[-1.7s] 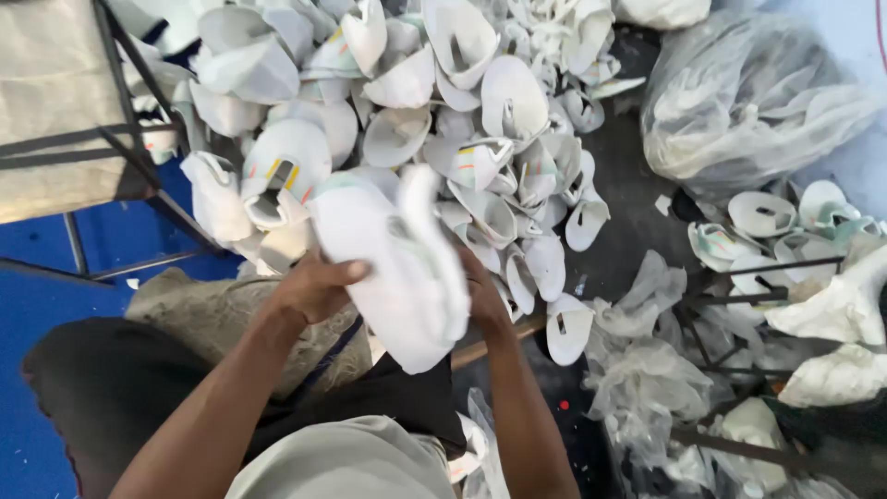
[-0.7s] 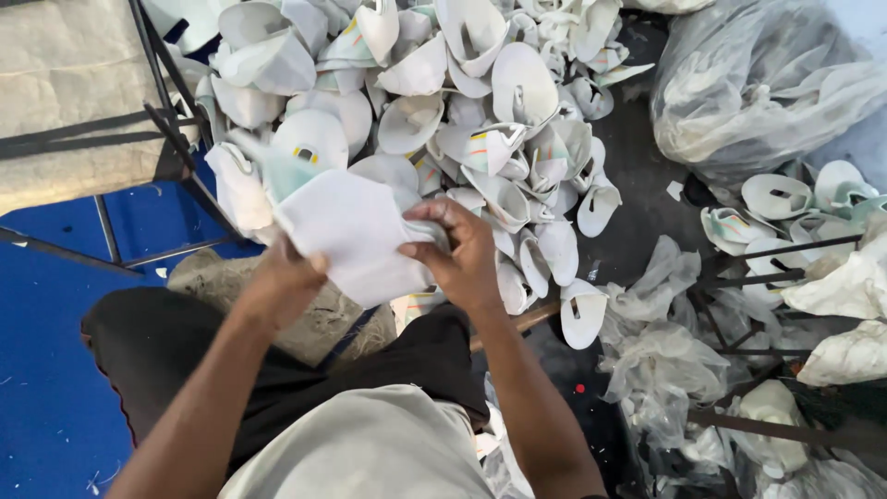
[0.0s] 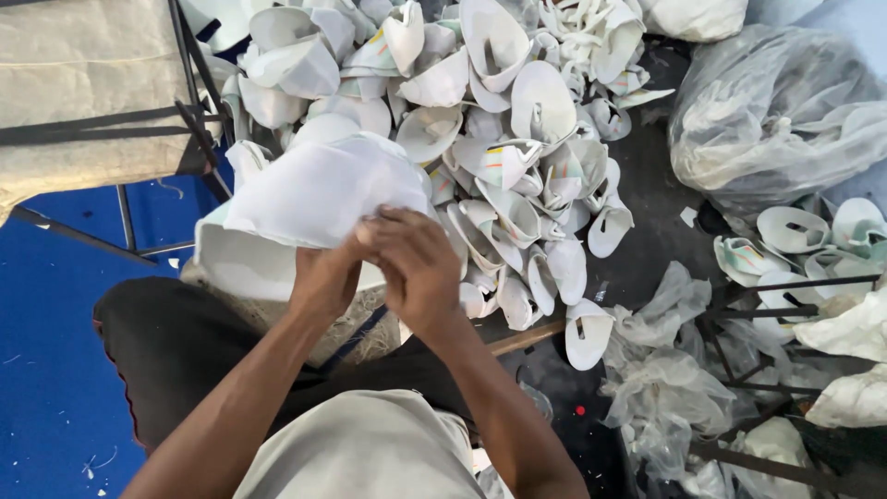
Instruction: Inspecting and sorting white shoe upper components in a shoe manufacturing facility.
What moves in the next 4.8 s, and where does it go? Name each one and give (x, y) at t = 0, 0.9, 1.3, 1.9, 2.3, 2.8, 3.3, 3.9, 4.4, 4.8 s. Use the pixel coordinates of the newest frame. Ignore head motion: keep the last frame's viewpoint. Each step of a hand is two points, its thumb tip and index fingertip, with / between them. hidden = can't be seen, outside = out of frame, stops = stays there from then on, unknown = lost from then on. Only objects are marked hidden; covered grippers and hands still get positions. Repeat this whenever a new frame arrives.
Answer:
white shoe upper with mint heel: (312, 205) (305, 288) (317, 227) (299, 225) (304, 224) (327, 239) (308, 266) (307, 213) (384, 285) (310, 235)
left hand: (366, 230)/(358, 198) (316, 307)/(318, 289) (359, 244)/(357, 234) (348, 242)/(347, 221) (338, 204)/(344, 201) (353, 299)/(354, 285) (363, 338)/(359, 320) (339, 276)/(336, 259) (331, 321)/(369, 285) (317, 263)/(307, 237)
right hand: (376, 246)/(368, 231) (367, 299)/(373, 276) (397, 211)/(403, 234) (383, 209)/(387, 217) (376, 202)/(381, 207) (428, 266)/(436, 258) (360, 295)/(366, 287) (381, 240)/(379, 242) (388, 227)/(386, 226) (328, 234)/(347, 239)

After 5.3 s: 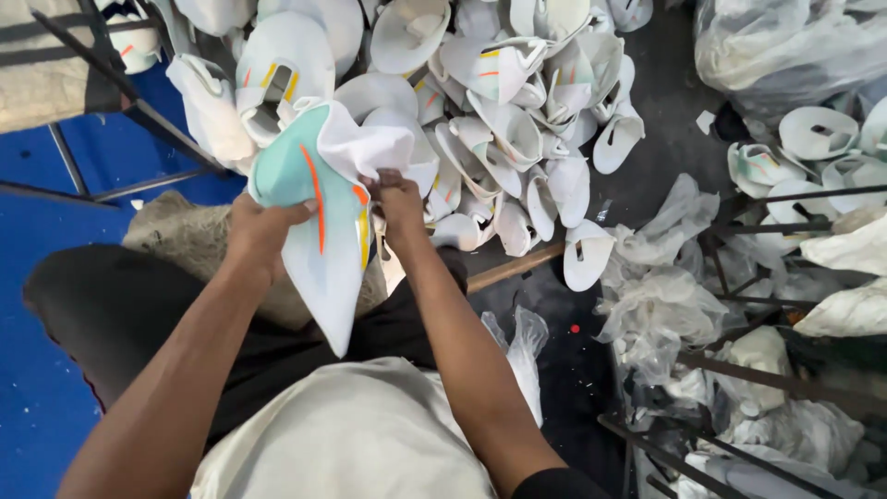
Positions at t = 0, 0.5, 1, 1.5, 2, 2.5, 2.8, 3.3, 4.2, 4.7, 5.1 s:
white shoe upper with mint heel: (326, 201) (310, 210) hidden hidden hidden hidden hidden hidden hidden hidden hidden
white shoe upper with mint heel: (405, 136) (405, 136) (405, 136) (405, 136) (374, 116) (394, 84) (319, 125) (285, 165) (305, 153) (244, 208) (252, 173)
left hand: (314, 204)/(305, 179) (291, 210)/(277, 179) (312, 235)/(309, 197) (320, 169)/(306, 163) (318, 166)/(308, 156) (368, 205)/(364, 165) (342, 143)/(332, 95) (294, 193)/(319, 119) (334, 187)/(331, 170) (296, 253)/(284, 225) (326, 178)/(318, 173)
right hand: (364, 178)/(365, 183) (370, 199)/(375, 192) (541, 237)/(541, 223) (395, 215)/(396, 198) (370, 190)/(380, 172) (518, 200)/(477, 162) (420, 217)/(415, 179) (367, 225)/(380, 190) (463, 121)/(465, 129) (353, 218)/(352, 210) (344, 130)/(354, 150)

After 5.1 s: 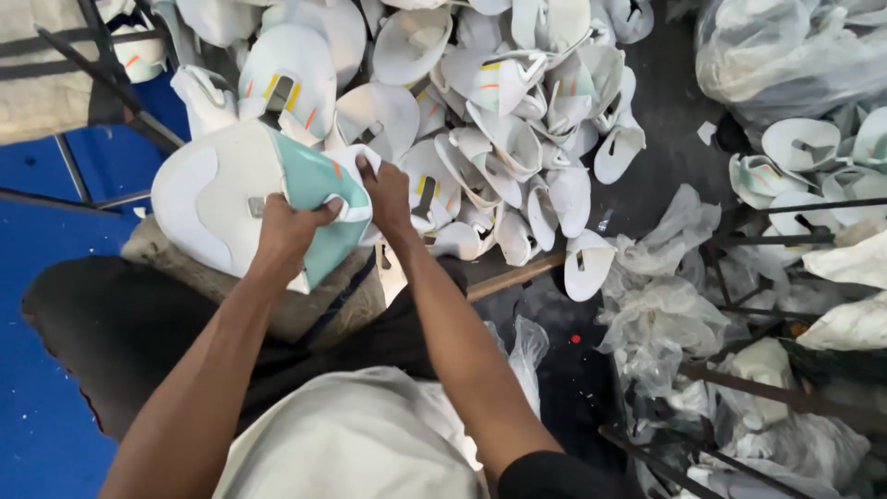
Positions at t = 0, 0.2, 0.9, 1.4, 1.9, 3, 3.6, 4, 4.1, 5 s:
white shoe upper with mint heel: (266, 201) (272, 201) (272, 186) (276, 237) (274, 300) (280, 205) (293, 221) (270, 192) (266, 184) (275, 251)
left hand: (338, 203)/(331, 197) (334, 220)/(329, 200) (293, 168)/(301, 158) (328, 273)/(328, 246) (334, 323)/(338, 292) (351, 256)/(347, 239) (340, 300)/(344, 288) (325, 255)/(321, 233) (319, 244)/(318, 225) (283, 296)/(306, 260)
right hand: (357, 152)/(366, 171) (362, 164)/(362, 171) (357, 157)/(367, 154) (409, 240)/(406, 216) (407, 262)/(422, 233) (367, 212)/(371, 204) (383, 237)/(381, 237) (375, 215)/(376, 209) (368, 202)/(370, 200) (327, 227)/(315, 223)

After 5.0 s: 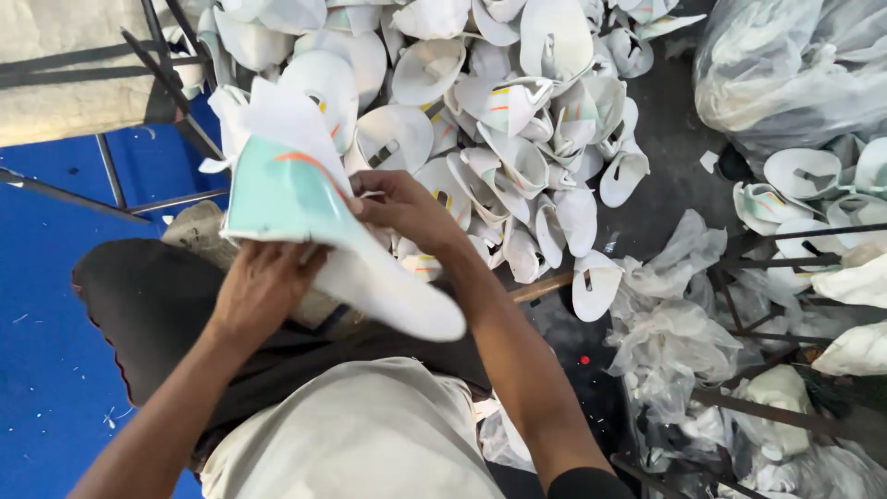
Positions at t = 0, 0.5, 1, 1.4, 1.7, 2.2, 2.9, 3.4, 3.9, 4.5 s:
white shoe upper with mint heel: (312, 208) (288, 215) (333, 213) (320, 182) (797, 206) hidden hidden hidden hidden hidden
white shoe upper with mint heel: (389, 141) (389, 141) (389, 141) (389, 141) (389, 141) (389, 141) (312, 5) outside (359, 148) (384, 163)
left hand: (300, 276)/(325, 243) (293, 237)/(293, 227) (325, 205)/(321, 180) (287, 229)/(277, 177) (313, 258)/(312, 227) (336, 174)/(316, 168) (332, 187)/(317, 180) (358, 183)/(358, 165) (348, 170)/(350, 139) (354, 202)/(346, 182)
right hand: (349, 207)/(337, 205) (319, 208)/(332, 192) (369, 184)/(373, 187) (412, 244)/(397, 237) (477, 254)/(469, 243) (438, 223)/(431, 209) (342, 168)/(353, 156) (402, 139)/(402, 80) (414, 215)/(415, 191) (484, 132)/(491, 130)

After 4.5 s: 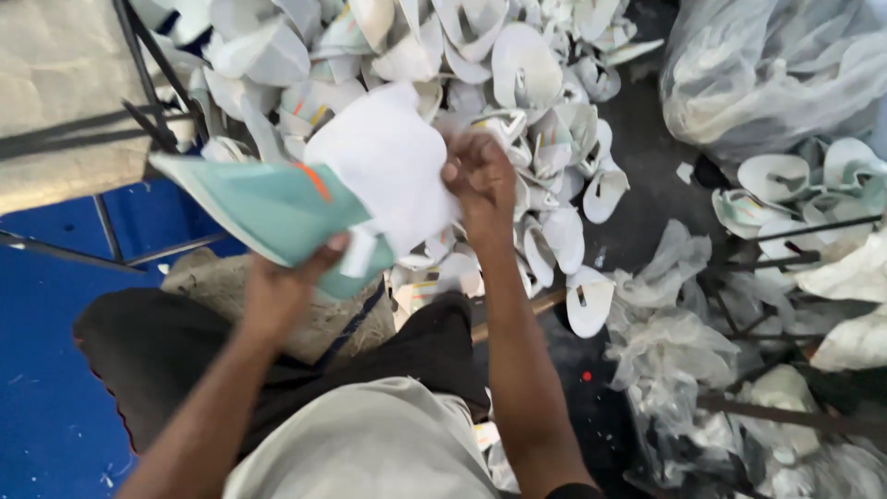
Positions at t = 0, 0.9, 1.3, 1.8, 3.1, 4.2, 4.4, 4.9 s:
white shoe upper with mint heel: (326, 194) (276, 217) (276, 213) (279, 199) (270, 192) (265, 243) (312, 218) (297, 225)
left hand: (329, 238)/(321, 219) (323, 238)/(323, 230) (323, 229)/(321, 213) (301, 193)/(306, 200) (315, 262)/(316, 242) (271, 271)/(263, 252) (315, 250)/(310, 250) (295, 252)/(288, 229)
right hand: (451, 161)/(457, 158) (351, 182)/(364, 200) (358, 185)/(361, 196) (376, 185)/(374, 173) (354, 219)/(352, 220) (292, 240)/(297, 238) (347, 210)/(363, 216) (388, 232)/(389, 232)

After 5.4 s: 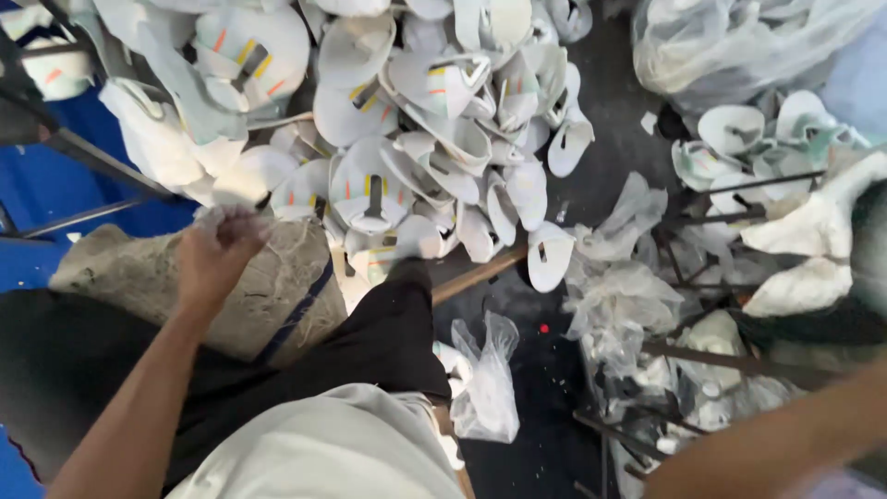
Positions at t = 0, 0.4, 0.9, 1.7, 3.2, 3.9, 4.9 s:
white shoe upper with mint heel: hidden (430, 81) (418, 87) (331, 150) (174, 300) (232, 216) (238, 196)
left hand: (263, 233)/(251, 218) (296, 215)/(279, 217) (282, 217)/(274, 214) (320, 291)/(365, 318) (225, 334)/(230, 310) (289, 232)/(287, 213) (290, 264)/(285, 249)
right hand: (542, 274)/(531, 269) (468, 236)/(481, 214) (428, 127)/(460, 108) (424, 158)/(429, 92) (338, 337)/(315, 265) (328, 165)/(331, 174) (332, 231)/(342, 191)

